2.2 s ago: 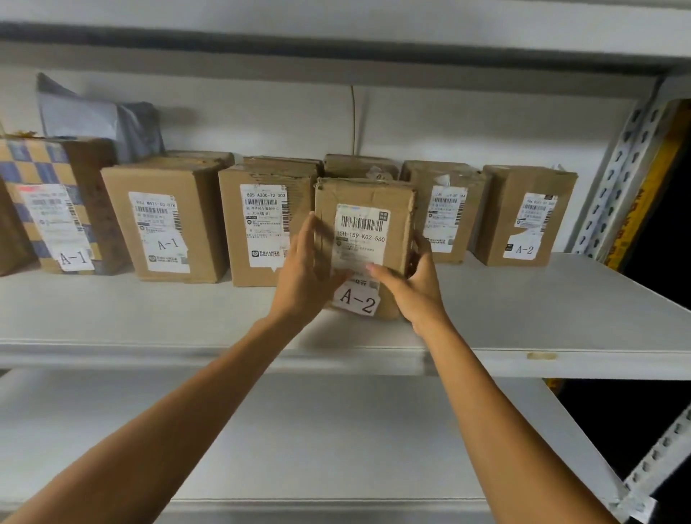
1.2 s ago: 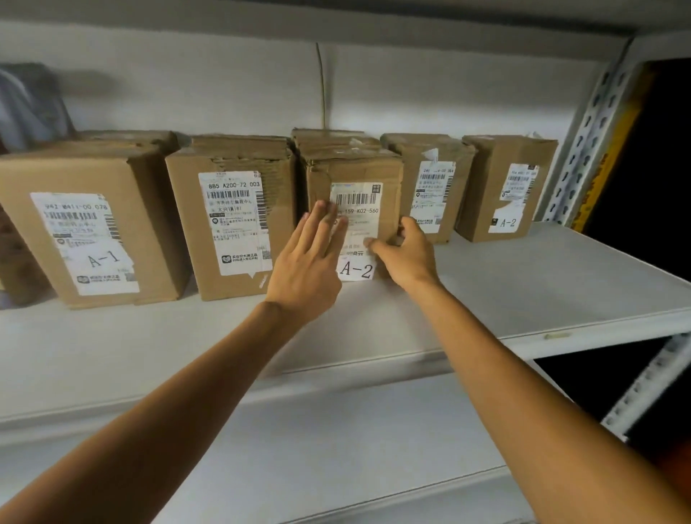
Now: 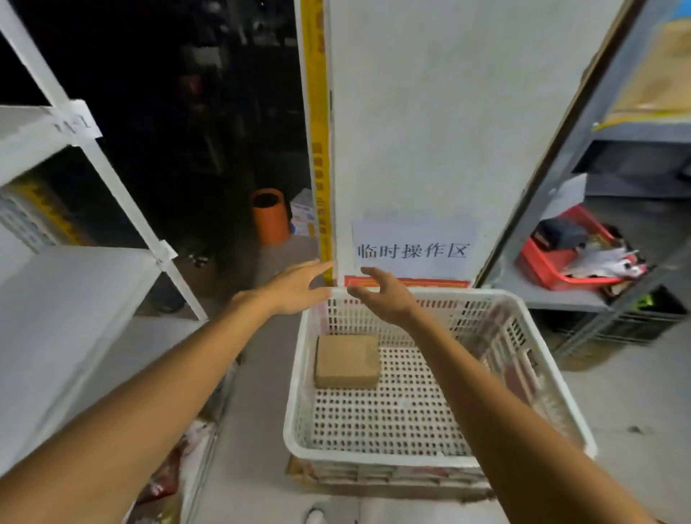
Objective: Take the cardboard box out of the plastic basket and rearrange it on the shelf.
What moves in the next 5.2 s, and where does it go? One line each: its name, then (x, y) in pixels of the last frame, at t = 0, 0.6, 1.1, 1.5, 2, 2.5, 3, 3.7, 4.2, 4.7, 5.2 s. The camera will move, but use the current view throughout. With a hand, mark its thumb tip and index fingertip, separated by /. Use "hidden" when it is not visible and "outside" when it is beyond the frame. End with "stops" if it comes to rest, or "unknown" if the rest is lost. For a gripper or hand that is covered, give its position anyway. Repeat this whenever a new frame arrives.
cardboard box with white label and torn edge: (348, 361) (348, 361) (350, 359) (356, 363) (392, 399) (395, 410) (390, 423) (386, 392) (388, 394) (386, 399) (386, 368)
left hand: (331, 289)/(334, 256) (353, 363)/(352, 336) (361, 397)/(356, 358) (359, 374)/(350, 350) (388, 412)/(370, 378) (389, 416)/(361, 381) (376, 381)/(375, 401) (380, 382)/(360, 370) (375, 373)/(359, 377) (374, 389)/(361, 389) (374, 365)/(353, 353)
right hand: (349, 288)/(362, 270) (375, 351)/(384, 340) (375, 375)/(379, 365) (379, 372)/(386, 365) (416, 392)/(420, 397) (424, 376)/(431, 409) (420, 390)/(414, 410) (407, 385)/(416, 381) (408, 373)/(417, 388) (409, 381)/(417, 394) (407, 363)/(416, 359)

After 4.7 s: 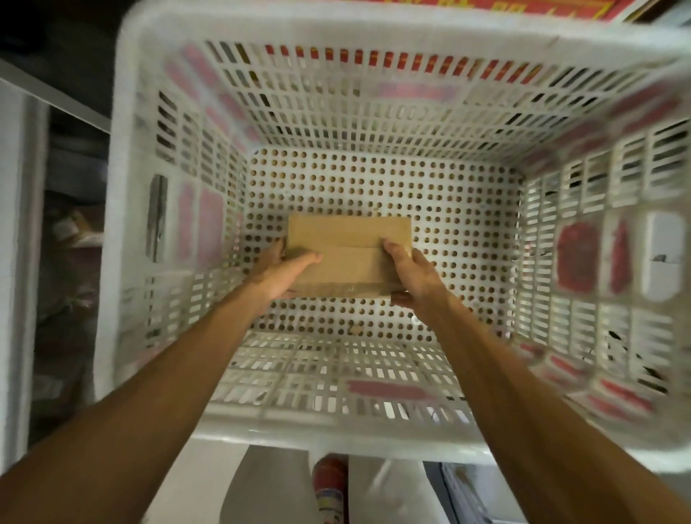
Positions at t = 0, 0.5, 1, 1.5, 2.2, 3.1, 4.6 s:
left hand: (321, 254)/(303, 242) (295, 256)/(257, 210) unknown
right hand: (388, 241)/(400, 251) (376, 261)/(406, 229) unknown

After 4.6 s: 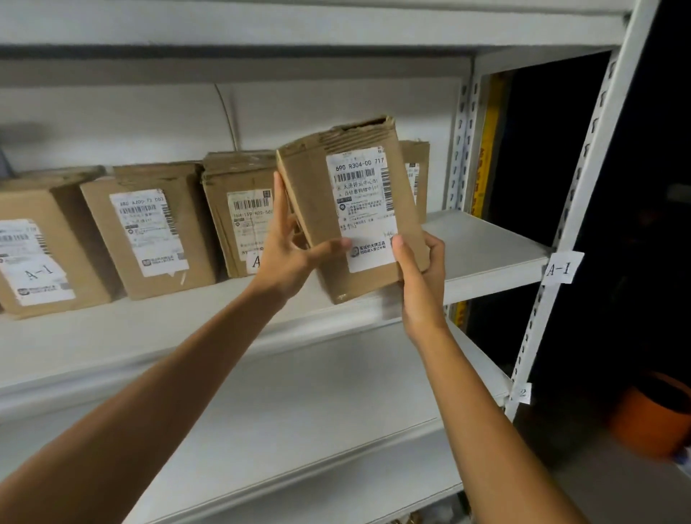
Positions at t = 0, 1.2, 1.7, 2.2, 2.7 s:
cardboard box with white label and torn edge: (352, 211) (346, 198) (343, 195) (321, 199) (321, 199)
left hand: (348, 247)/(281, 174) (327, 235)/(317, 233) (319, 234)/(321, 238) (329, 230)/(332, 224) (341, 182)/(340, 163)
right hand: (391, 241)/(406, 235) (355, 231)/(375, 225) (353, 233)/(368, 225) (365, 209)/(370, 206) (369, 182)/(384, 169)

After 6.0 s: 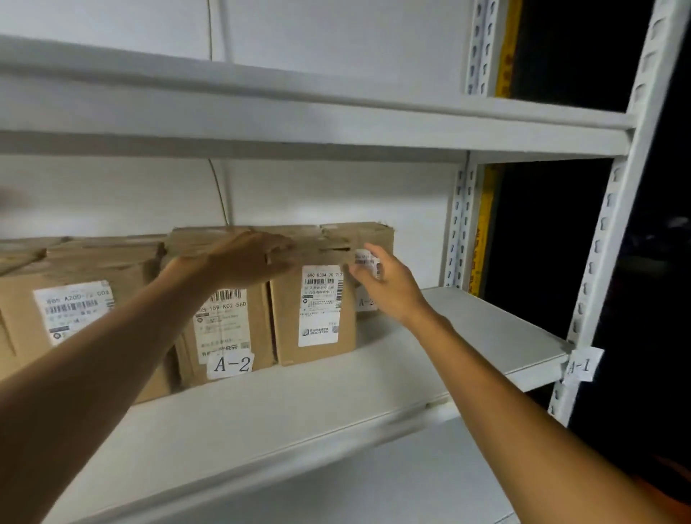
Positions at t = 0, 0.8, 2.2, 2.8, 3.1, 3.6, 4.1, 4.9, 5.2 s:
left hand: (300, 264)/(295, 247) outside outside outside outside outside outside outside outside
right hand: (350, 263)/(359, 244) outside/(31, 282) outside outside outside outside outside outside outside

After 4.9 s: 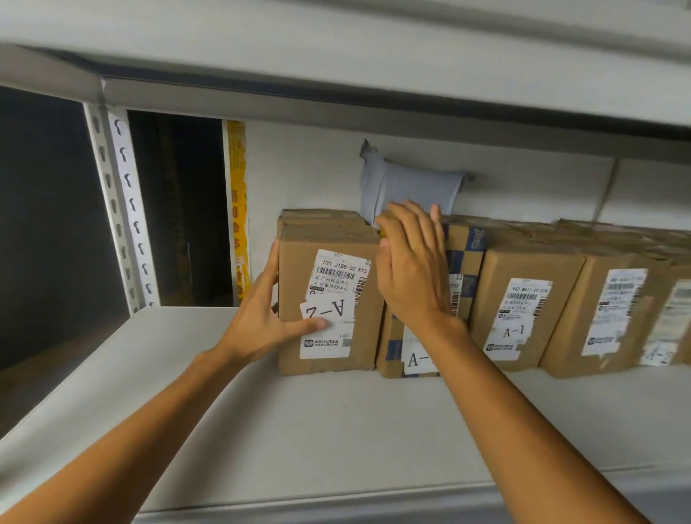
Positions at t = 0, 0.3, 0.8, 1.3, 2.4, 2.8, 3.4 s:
left hand: (327, 319)/(288, 247) (321, 340)/(287, 263) (337, 337)/(301, 273) (329, 336)/(301, 277) (294, 349)/(281, 312) (314, 359)/(316, 335) (288, 387)/(286, 355)
right hand: (386, 236)/(381, 218) (388, 294)/(422, 241) (396, 310)/(424, 259) (392, 313)/(420, 263) (394, 348)/(393, 317) (402, 358)/(400, 318) (384, 374)/(384, 330)

